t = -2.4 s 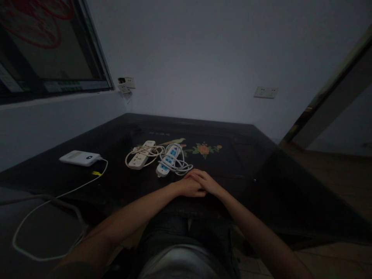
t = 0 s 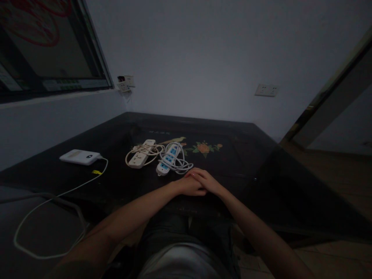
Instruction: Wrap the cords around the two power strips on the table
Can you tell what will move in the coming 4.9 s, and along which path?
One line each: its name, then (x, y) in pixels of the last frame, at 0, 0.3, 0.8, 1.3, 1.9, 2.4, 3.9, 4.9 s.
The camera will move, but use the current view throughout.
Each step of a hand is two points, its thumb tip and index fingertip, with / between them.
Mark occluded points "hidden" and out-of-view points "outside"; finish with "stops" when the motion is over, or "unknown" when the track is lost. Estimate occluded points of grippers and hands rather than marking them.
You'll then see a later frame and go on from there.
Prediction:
white power strip with blue sockets and cord: (169, 159) (169, 159) (169, 159) (169, 159) (169, 159) (169, 159) (201, 169) (204, 171)
left hand: (204, 192)/(207, 190) (204, 193)/(207, 191) (204, 193)/(207, 190) (204, 193)/(207, 191) (206, 193)/(208, 192) (162, 159)/(164, 161) (195, 180)/(191, 172) (195, 175)/(194, 172)
right hand: (191, 174)/(185, 178) (191, 174)/(185, 178) (191, 174)/(185, 178) (191, 174)/(185, 178) (190, 174)/(186, 178) (191, 150)/(189, 151) (212, 156)/(210, 151) (217, 156)/(215, 152)

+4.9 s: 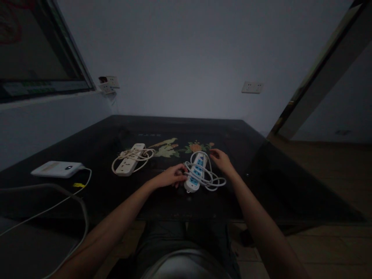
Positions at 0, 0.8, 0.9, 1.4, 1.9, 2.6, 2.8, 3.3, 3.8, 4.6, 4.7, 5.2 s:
left hand: (188, 178)/(187, 174) (189, 162)/(182, 169) (187, 162)/(182, 169) (185, 164)/(184, 162) (184, 160)/(183, 163) (185, 154)/(185, 150) (184, 154)/(184, 150) (186, 154)/(184, 147) (204, 160)/(204, 152) (207, 162)/(207, 157) (208, 163)/(208, 158) (216, 177)/(217, 175)
right hand: (210, 155)/(208, 151) (188, 165)/(194, 168) (189, 167)/(193, 168) (196, 164)/(198, 166) (200, 154)/(202, 158) (205, 146)/(206, 153) (209, 143)/(209, 151) (237, 191)/(236, 193) (225, 187)/(222, 185) (228, 181)/(225, 177) (226, 180)/(224, 175) (222, 181)/(219, 178)

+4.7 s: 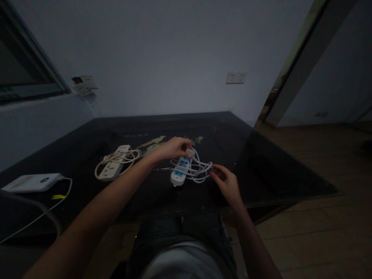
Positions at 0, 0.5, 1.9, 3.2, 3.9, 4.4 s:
left hand: (191, 157)/(192, 152) (201, 170)/(202, 168) (197, 199)/(197, 188) (202, 183)/(201, 181) (201, 184)/(199, 175) (204, 183)/(200, 179)
right hand: (211, 172)/(209, 167) (207, 173)/(205, 171) (238, 176)/(241, 174) (217, 166)/(227, 165) (203, 176)/(205, 173) (207, 185)/(206, 181)

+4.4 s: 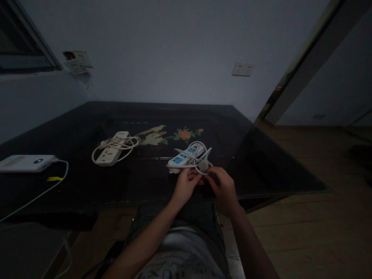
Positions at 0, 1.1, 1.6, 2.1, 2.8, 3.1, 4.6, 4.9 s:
white power strip with blue sockets and cord: (185, 157) (188, 159) (193, 160) (193, 162) (193, 163) (191, 163) (194, 163) (194, 163)
left hand: (204, 174)/(201, 170) (208, 193)/(211, 179) (171, 202)/(178, 194) (115, 155)/(112, 152) (126, 176)/(135, 168) (121, 174)/(131, 155) (163, 151)/(168, 152) (162, 157)/(168, 158)
right hand: (207, 176)/(206, 173) (212, 168)/(209, 170) (219, 171)/(216, 171) (219, 179)/(216, 179) (230, 176)/(228, 177) (194, 168)/(194, 162) (205, 201)/(198, 199) (208, 202)/(199, 199)

